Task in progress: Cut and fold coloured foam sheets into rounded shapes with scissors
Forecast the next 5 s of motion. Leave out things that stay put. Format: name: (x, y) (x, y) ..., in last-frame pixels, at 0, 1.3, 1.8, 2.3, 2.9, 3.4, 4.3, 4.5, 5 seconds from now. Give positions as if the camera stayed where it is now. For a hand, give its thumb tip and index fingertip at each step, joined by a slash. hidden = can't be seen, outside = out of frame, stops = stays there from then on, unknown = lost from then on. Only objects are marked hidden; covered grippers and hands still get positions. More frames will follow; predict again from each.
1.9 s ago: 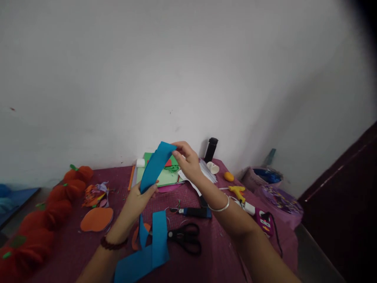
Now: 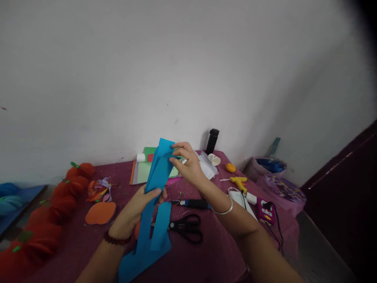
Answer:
bunch of long blue foam strips: (153, 193) (156, 196) (161, 177) (159, 193) (161, 192) (137, 175) (157, 170) stops
left hand: (163, 189)/(164, 194) (164, 192)/(167, 195) (159, 188)/(163, 192) (155, 180)/(160, 183) (156, 184)/(172, 190) (159, 164)/(161, 166) (160, 181)/(160, 172) (158, 209)/(156, 210) (157, 231)/(158, 232)
right hand: (170, 158)/(172, 160) (180, 154)/(182, 150) (213, 129)/(214, 130) (184, 142)/(181, 144) (166, 150)/(167, 152) (191, 177)/(189, 177) (181, 208)/(177, 209) (176, 225)/(173, 220) (180, 220)/(177, 215)

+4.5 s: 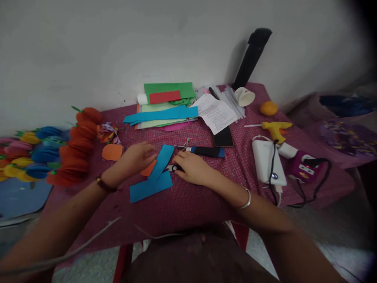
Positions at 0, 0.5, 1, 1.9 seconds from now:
short blue foam rectangle: (162, 162) (162, 162) (162, 162) (145, 168)
short blue foam rectangle: (151, 187) (151, 187) (151, 187) (128, 163)
left hand: (157, 153)/(157, 154) (159, 171)/(161, 171) (162, 174)/(161, 179) (113, 175)/(111, 170)
right hand: (176, 168)/(174, 164) (183, 165)/(180, 159) (184, 163)/(181, 159) (159, 172)/(159, 171)

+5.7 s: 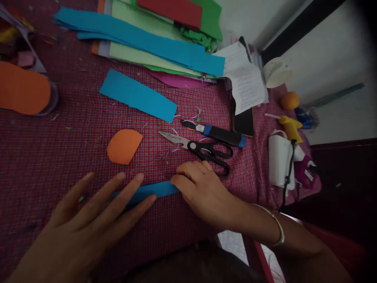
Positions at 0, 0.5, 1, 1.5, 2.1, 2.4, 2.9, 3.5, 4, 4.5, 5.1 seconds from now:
short blue foam rectangle: (150, 191) (150, 190) (146, 197) (153, 215) (173, 189) (166, 195) (164, 206) (169, 198) stops
right hand: (177, 185)/(173, 185) (174, 229)/(161, 197) (192, 211)/(181, 194) (186, 203)/(174, 184) (169, 170)/(183, 176) (167, 171)/(171, 166) (173, 172)/(166, 173) (187, 169)/(172, 179) stops

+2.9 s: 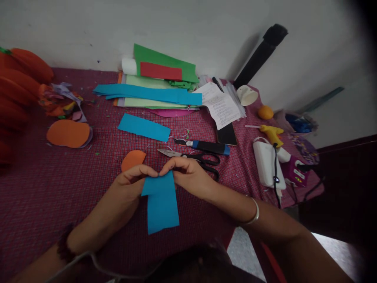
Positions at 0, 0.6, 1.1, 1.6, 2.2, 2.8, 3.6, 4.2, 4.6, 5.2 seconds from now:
short blue foam rectangle: (161, 200) (164, 192) (165, 192) (164, 193) (164, 194) (164, 195) stops
left hand: (160, 179)/(154, 176) (153, 169)/(159, 177) (163, 181)/(166, 178) (163, 182)/(166, 178) (163, 182)/(165, 181) (163, 182)/(165, 181) (163, 182)/(164, 182) stops
right hand: (167, 176)/(161, 176) (176, 172)/(165, 179) (177, 171)/(166, 179) (176, 172)/(166, 178) (177, 173)/(165, 179) stops

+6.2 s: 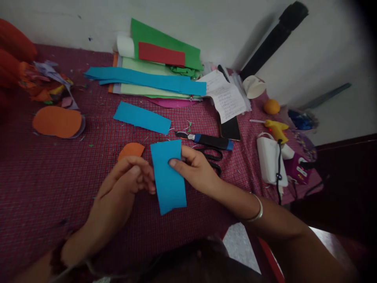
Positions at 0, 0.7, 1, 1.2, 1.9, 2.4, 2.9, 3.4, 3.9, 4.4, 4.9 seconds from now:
short blue foam rectangle: (169, 177) (162, 172) (157, 176) (158, 176) (158, 178) (163, 181) (166, 185) (170, 180) (149, 173) (159, 179) (163, 186)
left hand: (144, 169)/(149, 171) (158, 179)/(162, 182) (153, 172)/(142, 183) (153, 172)/(143, 182) (153, 171)/(144, 176) (157, 176)/(152, 187) (172, 192)/(172, 198) (163, 185)/(158, 184) (144, 170)/(130, 181) (154, 176)/(147, 187) (147, 185)/(152, 186)
right hand: (167, 163)/(164, 159) (159, 172)/(154, 172) (158, 182)/(148, 183) (157, 182)/(146, 182) (157, 183)/(146, 183) (169, 172)/(158, 177) (165, 174)/(174, 180) (169, 168)/(178, 174) (160, 191)/(166, 189) (162, 182)/(168, 178) (174, 178)/(166, 179)

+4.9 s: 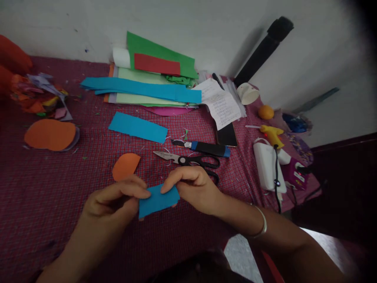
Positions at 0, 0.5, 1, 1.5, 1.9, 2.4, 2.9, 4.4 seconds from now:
short blue foam rectangle: (159, 200) (158, 200) (161, 200) (161, 199) (159, 198) (160, 195) (163, 196) (152, 196)
left hand: (142, 199)/(147, 200) (147, 195)/(144, 197) (153, 196)/(155, 197) (147, 193)/(144, 203) (151, 191)/(146, 201) (156, 195)/(151, 179) (157, 202)/(156, 181) (165, 202)/(153, 214)
right hand: (171, 191)/(162, 192) (172, 190)/(166, 201) (163, 194)/(161, 188) (171, 195)/(166, 203) (175, 194)/(163, 207) (176, 191)/(162, 203) (154, 214)/(173, 208) (156, 199)/(175, 209)

